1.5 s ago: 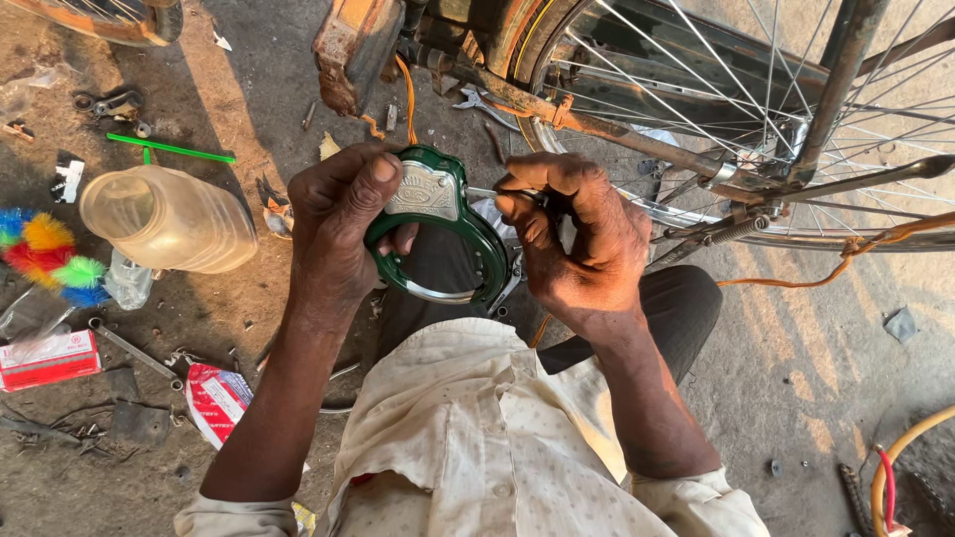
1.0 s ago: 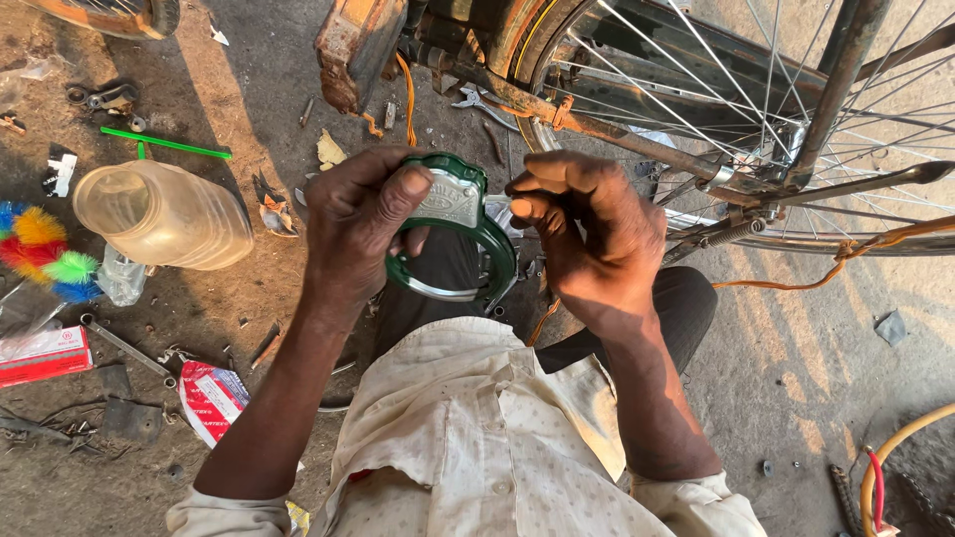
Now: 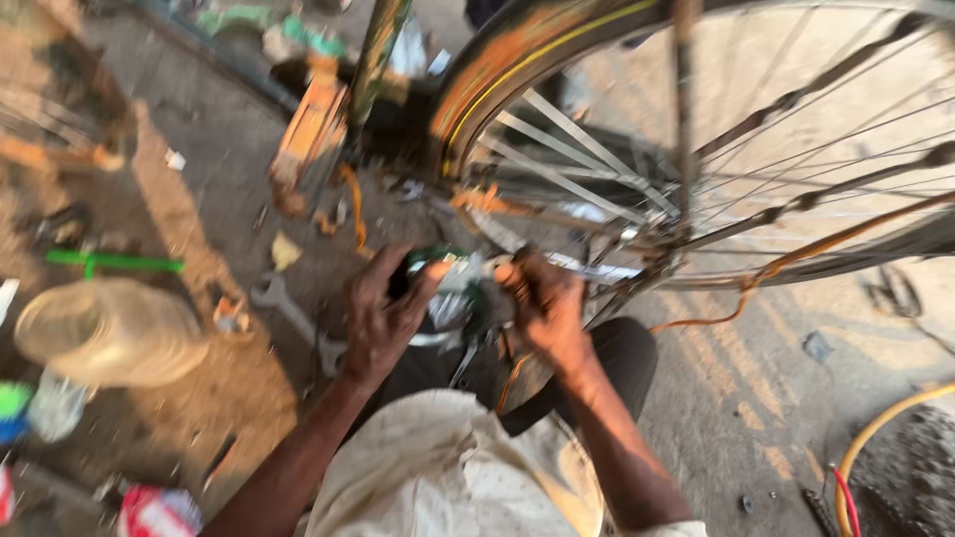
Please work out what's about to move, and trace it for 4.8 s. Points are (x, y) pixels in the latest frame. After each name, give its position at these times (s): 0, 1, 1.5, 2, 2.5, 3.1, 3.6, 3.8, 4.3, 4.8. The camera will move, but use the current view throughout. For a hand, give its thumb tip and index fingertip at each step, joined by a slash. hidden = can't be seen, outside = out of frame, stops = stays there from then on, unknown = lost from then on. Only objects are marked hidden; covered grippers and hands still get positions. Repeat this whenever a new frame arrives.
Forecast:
green ring bicycle lock: (452, 295) (481, 306) (508, 299) (504, 305) (488, 312) (455, 383) (472, 268) (465, 269) (459, 271) (459, 289)
bunch of silver keys: (498, 265) (517, 294) (530, 299) (526, 301) hidden hidden (431, 239) (416, 250) (411, 250) (436, 261)
left hand: (435, 271)/(444, 264) (485, 320)/(479, 294) (508, 325)/(512, 284) (506, 329)/(512, 289) (504, 305)/(494, 298) (511, 348)/(500, 348) (438, 258)/(456, 261) (435, 267)/(450, 255) (431, 267)/(443, 274) (475, 319)/(494, 246)
right hand: (496, 278)/(510, 284) (514, 301)/(538, 294) (540, 288)/(536, 309) (524, 291)/(537, 308) (524, 279)/(529, 289) (499, 353)/(495, 362) (503, 316)/(503, 311) (504, 302)/(506, 300) (490, 309)/(487, 301) (474, 306)/(472, 282)

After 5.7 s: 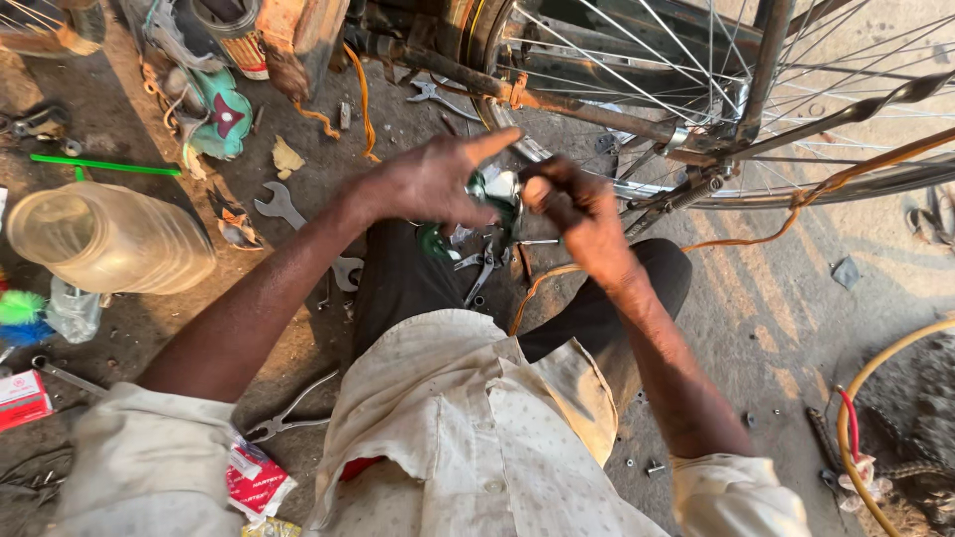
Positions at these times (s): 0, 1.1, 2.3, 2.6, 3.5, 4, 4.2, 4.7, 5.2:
green ring bicycle lock: (475, 216) (538, 160) (508, 198) (514, 236) (499, 283) (469, 310) (376, 272) (455, 256) (466, 279)
bunch of silver keys: (515, 188) (595, 120) (551, 197) (541, 214) (522, 270) (512, 297) (580, 309) (551, 237) (531, 250)
left hand: (492, 222)/(507, 126) (463, 150)/(497, 183) (485, 191)/(518, 193) (505, 242)/(504, 205) (505, 300)/(500, 277) (472, 314)/(466, 305) (397, 291)/(405, 268) (497, 274)/(490, 259) (502, 251)/(494, 251)
right hand: (530, 183)/(529, 186) (611, 149)/(583, 136) (550, 188)/(568, 195) (550, 208)/(558, 218) (518, 286)/(531, 274) (516, 313)/(542, 315) (573, 300)/(590, 310) (565, 235)/(559, 239) (529, 270)/(537, 239)

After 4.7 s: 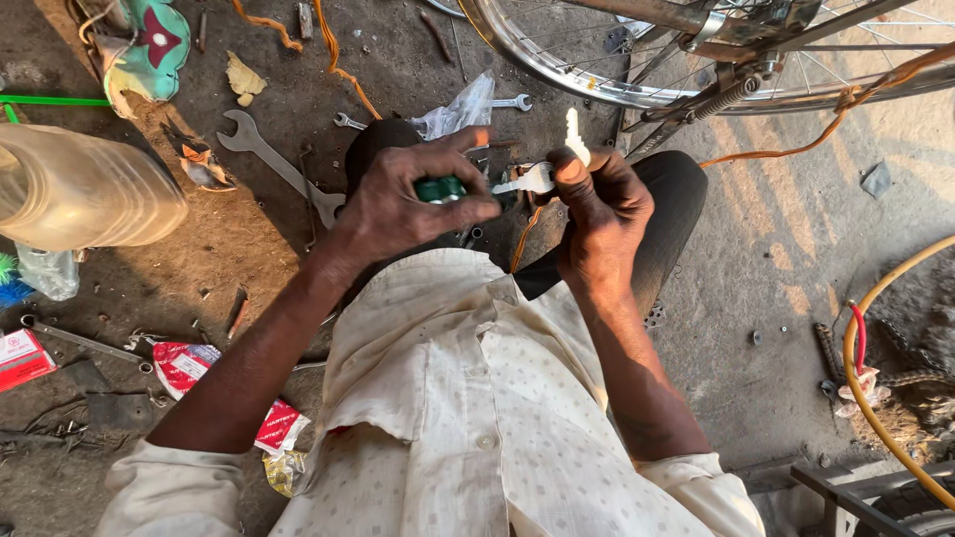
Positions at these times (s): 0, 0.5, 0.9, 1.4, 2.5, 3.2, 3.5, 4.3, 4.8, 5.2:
green ring bicycle lock: (440, 194) (454, 222) (451, 215) (453, 210) (476, 203) (495, 176) (504, 163) (491, 110) (488, 65) (483, 52)
bunch of silver keys: (552, 167) (527, 186) (521, 181) (519, 190) (516, 183) hidden hidden hidden (424, 20) (398, 19)
left hand: (490, 213)/(482, 195) (494, 187)/(486, 186) (493, 142)/(480, 156) (442, 86)/(472, 120) (522, 128)/(514, 132) (537, 160)/(545, 142) (519, 143)/(531, 118) (476, 76)/(491, 73) (391, 12)/(441, 26) (377, 18)/(417, 15)
right hand: (568, 165)/(562, 168) (527, 210)/(535, 173) (532, 188)/(526, 200) (535, 197)/(539, 191) (530, 182)/(524, 178) (526, 183)/(549, 196) (512, 149)/(531, 142) (575, 54)/(566, 59) (526, 127)/(529, 116) (540, 117)/(552, 104)

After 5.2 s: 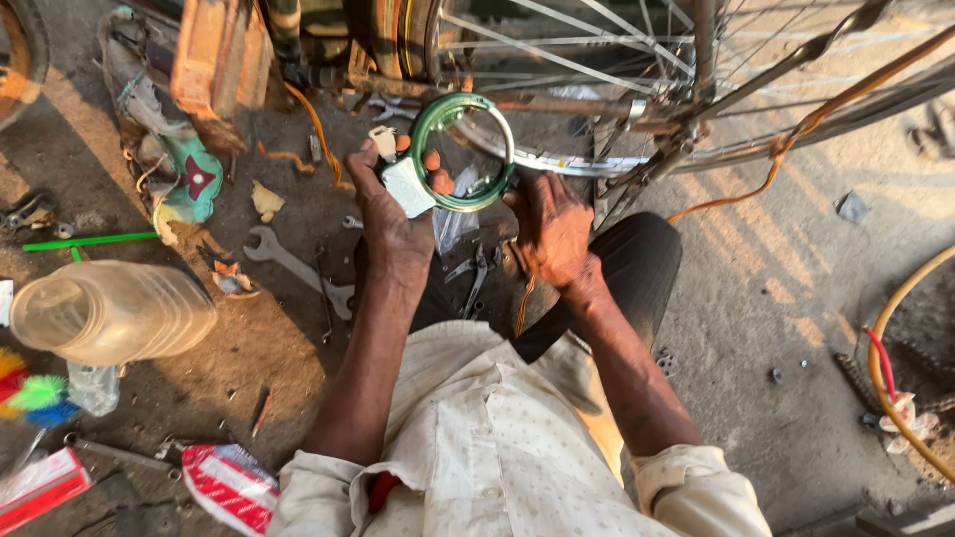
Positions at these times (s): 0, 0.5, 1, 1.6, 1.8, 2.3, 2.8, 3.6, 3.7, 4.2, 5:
green ring bicycle lock: (454, 157) (486, 107) (496, 95) (500, 157) (478, 169) (484, 181) (491, 204) (413, 262) (396, 248) (462, 219) (504, 222)
bunch of silver keys: (384, 143) (397, 80) (403, 49) (504, 105) (544, 127) (553, 147) (506, 202) (450, 270) (433, 268) (520, 243) (549, 172)
left hand: (367, 145)/(398, 137) (383, 78)/(417, 66) (387, 29)/(419, 33) (514, 34)/outside (538, 56)/outside (548, 106)/(622, 45) (532, 128)/(544, 73) (346, 231)/(372, 223) (340, 203)/(374, 187) (405, 174)/(422, 143) (465, 189)/(480, 208)
right hand: (509, 198)/(517, 187) (568, 166)/(559, 139) (548, 142)/(540, 151) (599, 126)/(619, 70) (549, 133)/(561, 110) (549, 162)/(546, 130) (517, 185)/(527, 186) (460, 267)/(460, 263) (436, 267)/(440, 258) (505, 258)/(522, 243) (566, 157)/(549, 172)

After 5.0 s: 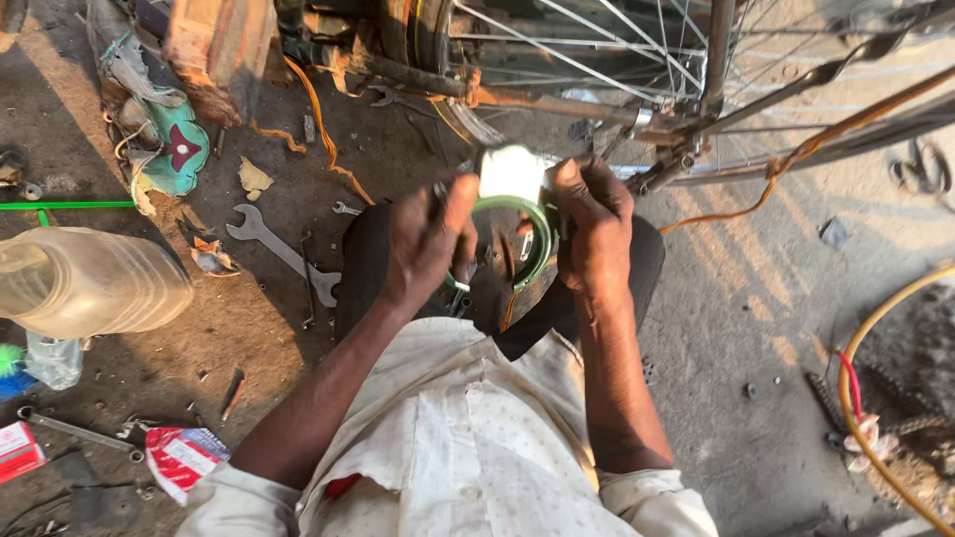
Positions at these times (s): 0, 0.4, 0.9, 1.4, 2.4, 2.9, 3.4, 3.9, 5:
green ring bicycle lock: (504, 221) (505, 191) (512, 199) (506, 210) (466, 211) (453, 271) (467, 300) (404, 257) (431, 267)
bunch of silver keys: (554, 173) (551, 145) (559, 163) (552, 169) (513, 188) (512, 281) (492, 308) (515, 280) (474, 280)
left hand: (468, 183)/(480, 204) (473, 153)/(486, 176) (485, 176)/(471, 148) (484, 297)/(429, 223) (448, 222)/(436, 163) (476, 292)/(475, 260) (458, 276)/(436, 280) (356, 185)/(402, 241) (436, 217)/(437, 235)
right hand: (573, 160)/(554, 173) (548, 165)/(539, 159) (566, 178)/(550, 172) (556, 185)/(552, 177) (503, 224)/(518, 165) (482, 281)/(478, 261) (504, 321)/(529, 317) (522, 288)/(527, 268) (467, 274)/(474, 266)

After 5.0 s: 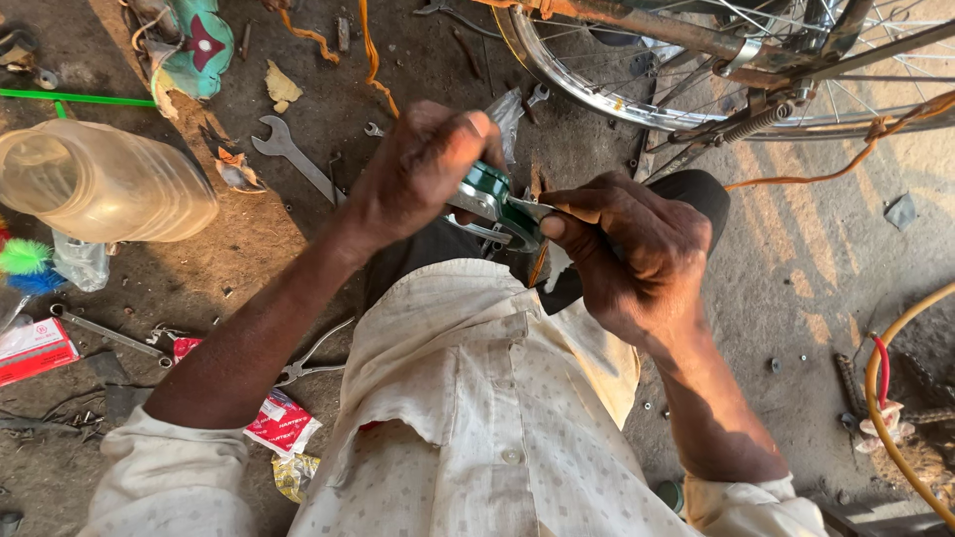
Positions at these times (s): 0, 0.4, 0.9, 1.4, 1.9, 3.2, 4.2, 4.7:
green ring bicycle lock: (489, 206) (521, 219) (549, 175) (518, 175) hidden (655, 118) (629, 122) (606, 113)
bunch of silver keys: (546, 227) hidden hidden hidden hidden (625, 62) (608, 81) (582, 63)
left hand: (504, 148)/(497, 170) (554, 179)/(564, 191) (539, 165)/(568, 125) (549, 101)/(550, 85) (588, 101)/(589, 28) (592, 43)/(620, 65) (573, 47)/(623, 65) (548, 29)/(603, 61)
right hand: (539, 219)/(549, 211) (549, 212)/(548, 206) (533, 198)/(541, 202) (542, 176)/(554, 153) (580, 133)/(588, 113) (678, 207)/(663, 190) (629, 185)/(644, 165) (616, 184)/(619, 164)

